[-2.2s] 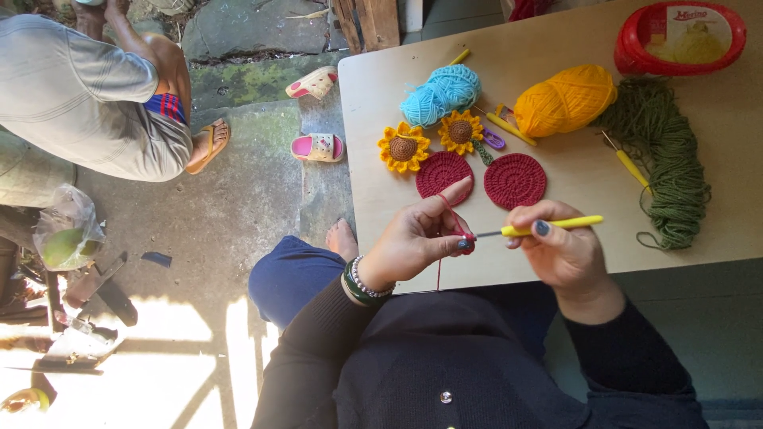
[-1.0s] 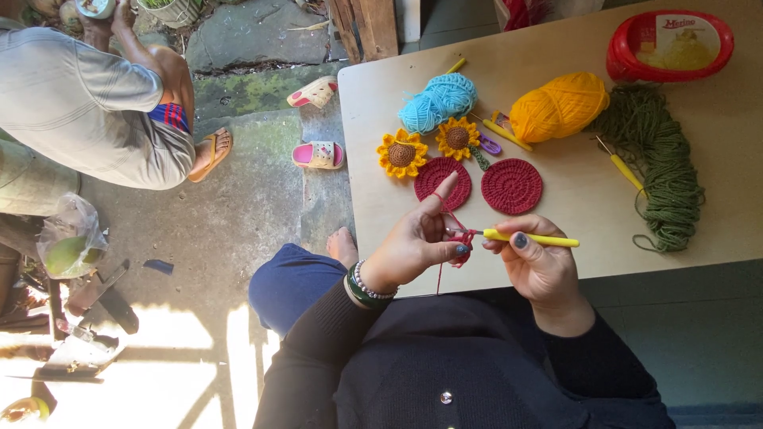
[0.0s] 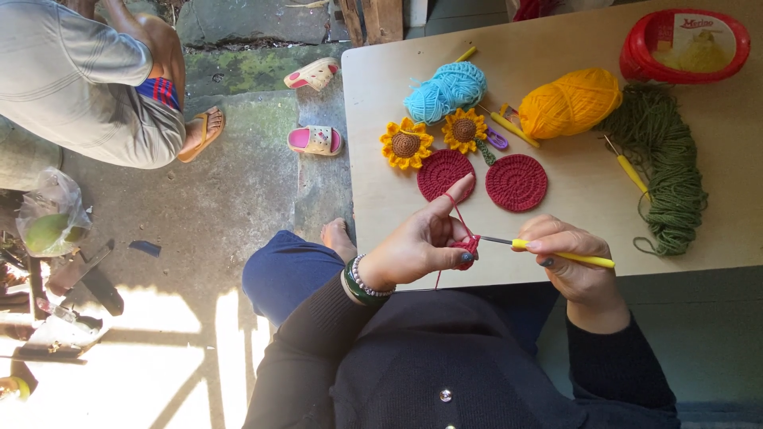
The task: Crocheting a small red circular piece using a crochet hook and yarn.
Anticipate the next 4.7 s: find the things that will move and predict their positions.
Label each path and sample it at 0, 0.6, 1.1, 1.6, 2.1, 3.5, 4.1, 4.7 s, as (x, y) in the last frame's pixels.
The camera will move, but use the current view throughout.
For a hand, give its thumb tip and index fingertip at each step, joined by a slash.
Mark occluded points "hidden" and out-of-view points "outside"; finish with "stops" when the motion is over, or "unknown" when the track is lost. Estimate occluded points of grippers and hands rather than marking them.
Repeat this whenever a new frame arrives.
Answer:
yellow-handled crochet hook: (545, 250) (550, 246) (518, 234) (534, 232) (553, 237) (546, 249) stops
small unfinished red crochet piece with yarn: (466, 251) (464, 247) (472, 239) (479, 241) (477, 255) (472, 252) stops
left hand: (472, 264)/(471, 178) (470, 258)/(472, 180) (483, 247)/(465, 167) (486, 247)/(475, 182) (489, 267)/(487, 189) (479, 249)/(473, 182) stops
right hand: (539, 259)/(532, 251) (549, 251)/(531, 244) (526, 230)/(511, 224) (536, 227)/(522, 216) (553, 245)/(541, 235) (538, 253)/(527, 241) (546, 256)/(539, 246) (541, 261)/(533, 253)

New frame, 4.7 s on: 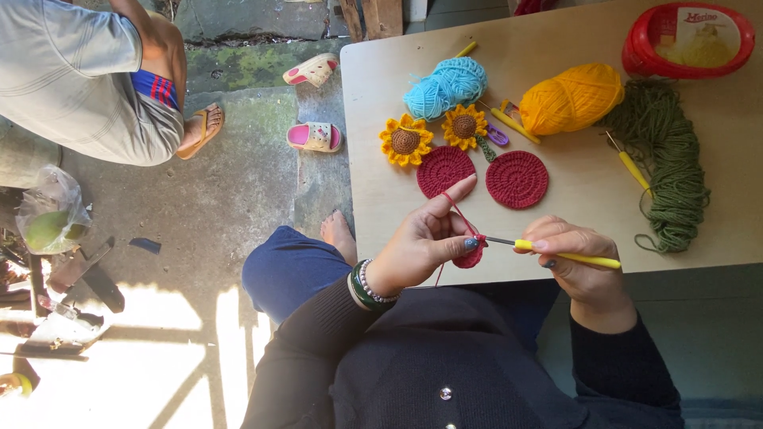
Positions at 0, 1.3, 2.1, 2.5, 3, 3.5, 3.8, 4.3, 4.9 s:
yellow-handled crochet hook: (551, 250) (548, 258) (542, 249) (523, 242) (526, 237) (524, 240) (527, 237) (525, 231) (512, 238)
small unfinished red crochet piece with yarn: (470, 251) (465, 257) (466, 257) (474, 253) (474, 240) (483, 246) (480, 240) (477, 231) (470, 240)
left hand: (478, 247)/(473, 178) (466, 252)/(470, 185) (465, 254)/(474, 191) (474, 250)/(473, 185) (487, 247)/(458, 167) (493, 259)/(476, 175) (491, 253)/(457, 168) (462, 240)/(448, 171) (473, 245)/(457, 169)
right hand: (542, 259)/(535, 250) (540, 269)/(534, 268) (540, 259)/(529, 249) (521, 247)/(509, 236) (527, 235)/(515, 230) (528, 237)/(515, 231) (530, 235)/(520, 224) (528, 229)/(519, 218) (514, 234)/(503, 224)

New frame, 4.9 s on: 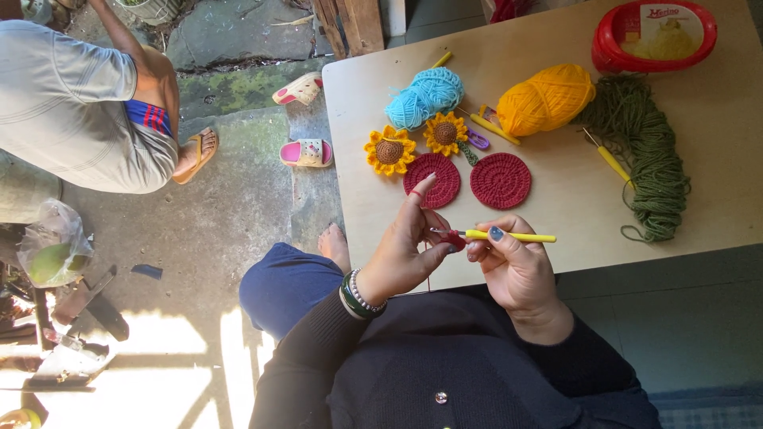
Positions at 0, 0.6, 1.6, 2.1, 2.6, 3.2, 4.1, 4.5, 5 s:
yellow-handled crochet hook: (494, 236) (489, 239) (485, 235) (513, 240) (512, 241) (522, 258) (527, 284) (526, 288) (525, 281)
small unfinished red crochet piece with yarn: (451, 241) (454, 245) (450, 230) (449, 238) (448, 239) (449, 251) (447, 273) (449, 272) (460, 263)
left hand: (454, 246)/(432, 173) (458, 249)/(443, 188) (453, 232)/(423, 186) (462, 250)/(433, 184) (462, 250)/(432, 186) (459, 263)/(444, 196) (454, 285)/(465, 225) (458, 284)/(467, 220) (469, 276)/(460, 200)
right hand: (494, 232)/(484, 223) (492, 239)/(484, 231) (492, 240)/(486, 224) (508, 246)/(503, 235) (508, 246)/(502, 238) (506, 267)/(504, 259) (510, 289)/(512, 282) (505, 293)/(509, 288) (507, 281)/(510, 274)

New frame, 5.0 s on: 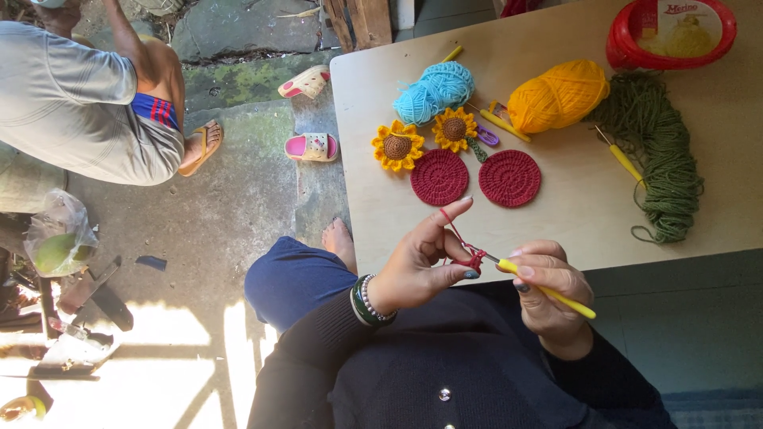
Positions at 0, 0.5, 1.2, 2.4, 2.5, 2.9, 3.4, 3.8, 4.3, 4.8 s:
yellow-handled crochet hook: (533, 281) (550, 291) (508, 249) (538, 234) (544, 234) (552, 242) (485, 271) (528, 283) (513, 230) (502, 226)
small unfinished red crochet piece with yarn: (467, 262) (463, 268) (471, 249) (471, 253) (469, 255) (470, 252) (469, 246) (462, 240) (463, 228) (458, 224)
left hand: (476, 275)/(469, 199) (470, 285)/(474, 208) (485, 259)/(478, 195) (474, 258)/(480, 206) (472, 261)/(480, 208) (466, 258)/(476, 210) (469, 252)/(475, 203) (455, 247)/(468, 204) (467, 245)/(473, 207) (472, 232)/(467, 199)
right hand: (515, 281)/(519, 274) (524, 291)/(529, 291) (507, 250)/(503, 238) (537, 236)/(534, 230) (537, 239)/(534, 233) (527, 246)/(525, 244) (473, 266)/(471, 263) (511, 282)/(502, 278) (520, 227)/(508, 221) (506, 225)/(499, 216)

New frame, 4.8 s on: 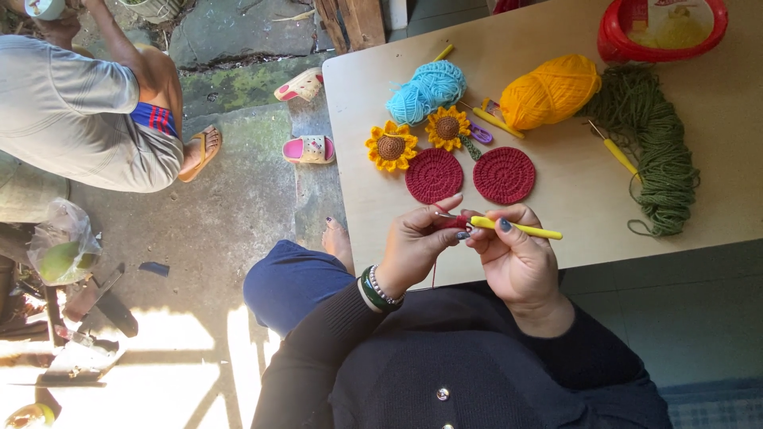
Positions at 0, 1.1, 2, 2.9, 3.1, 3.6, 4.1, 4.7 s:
yellow-handled crochet hook: (498, 225) (494, 223) (495, 233) (536, 258) (539, 257) (500, 235) (502, 238) (531, 259)
small unfinished red crochet piece with yarn: (454, 224) (455, 228) (451, 221) (449, 252) (449, 255) (458, 239) (460, 228) (458, 248)
left hand: (468, 231)/(463, 199) (461, 235)/(452, 186) (455, 226)/(427, 184) (458, 261)/(455, 200) (454, 257)/(463, 205) (469, 247)/(456, 190) (461, 234)/(440, 191) (465, 262)/(459, 201)
right hand: (502, 224)/(494, 215) (496, 218)/(487, 215) (493, 231)/(489, 221) (516, 273)/(514, 264) (528, 269)/(521, 264) (503, 235)/(495, 226) (503, 238)/(500, 228) (515, 269)/(514, 260)

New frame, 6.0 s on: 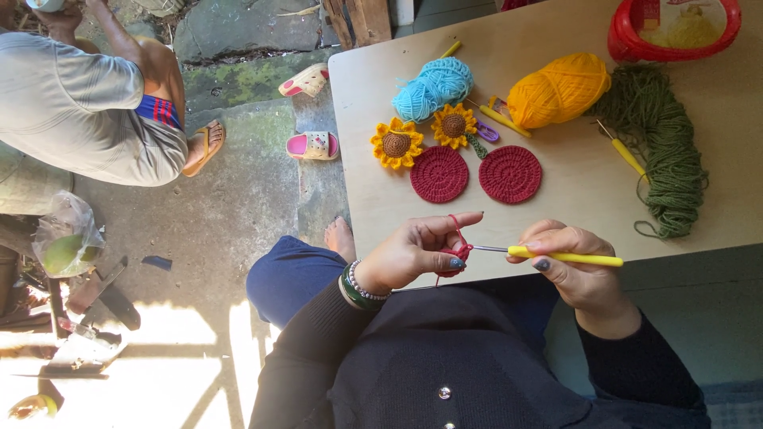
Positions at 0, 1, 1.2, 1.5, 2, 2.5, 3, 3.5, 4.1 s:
yellow-handled crochet hook: (545, 254) (530, 255) (503, 242) (503, 242) (515, 235) (519, 238) (518, 242) (519, 247) (539, 230)
small unfinished red crochet piece with yarn: (455, 256) (458, 260) (463, 245) (464, 238) (470, 241) (470, 242) (475, 237) (471, 227) (463, 248)
left hand: (461, 267)/(477, 217) (465, 260)/(478, 216) (475, 253)/(477, 221) (478, 245)/(467, 191) (475, 252)/(466, 187) (470, 256)/(467, 189) (470, 251)/(477, 198) (464, 229)/(476, 208) (459, 254)/(468, 212)
right hand: (532, 263)/(527, 253) (530, 263)/(518, 253) (508, 245)/(501, 236) (502, 241)/(497, 231) (517, 235)/(511, 225) (522, 236)/(517, 226) (507, 238)/(507, 230) (503, 237)/(505, 234) (523, 237)/(526, 231)

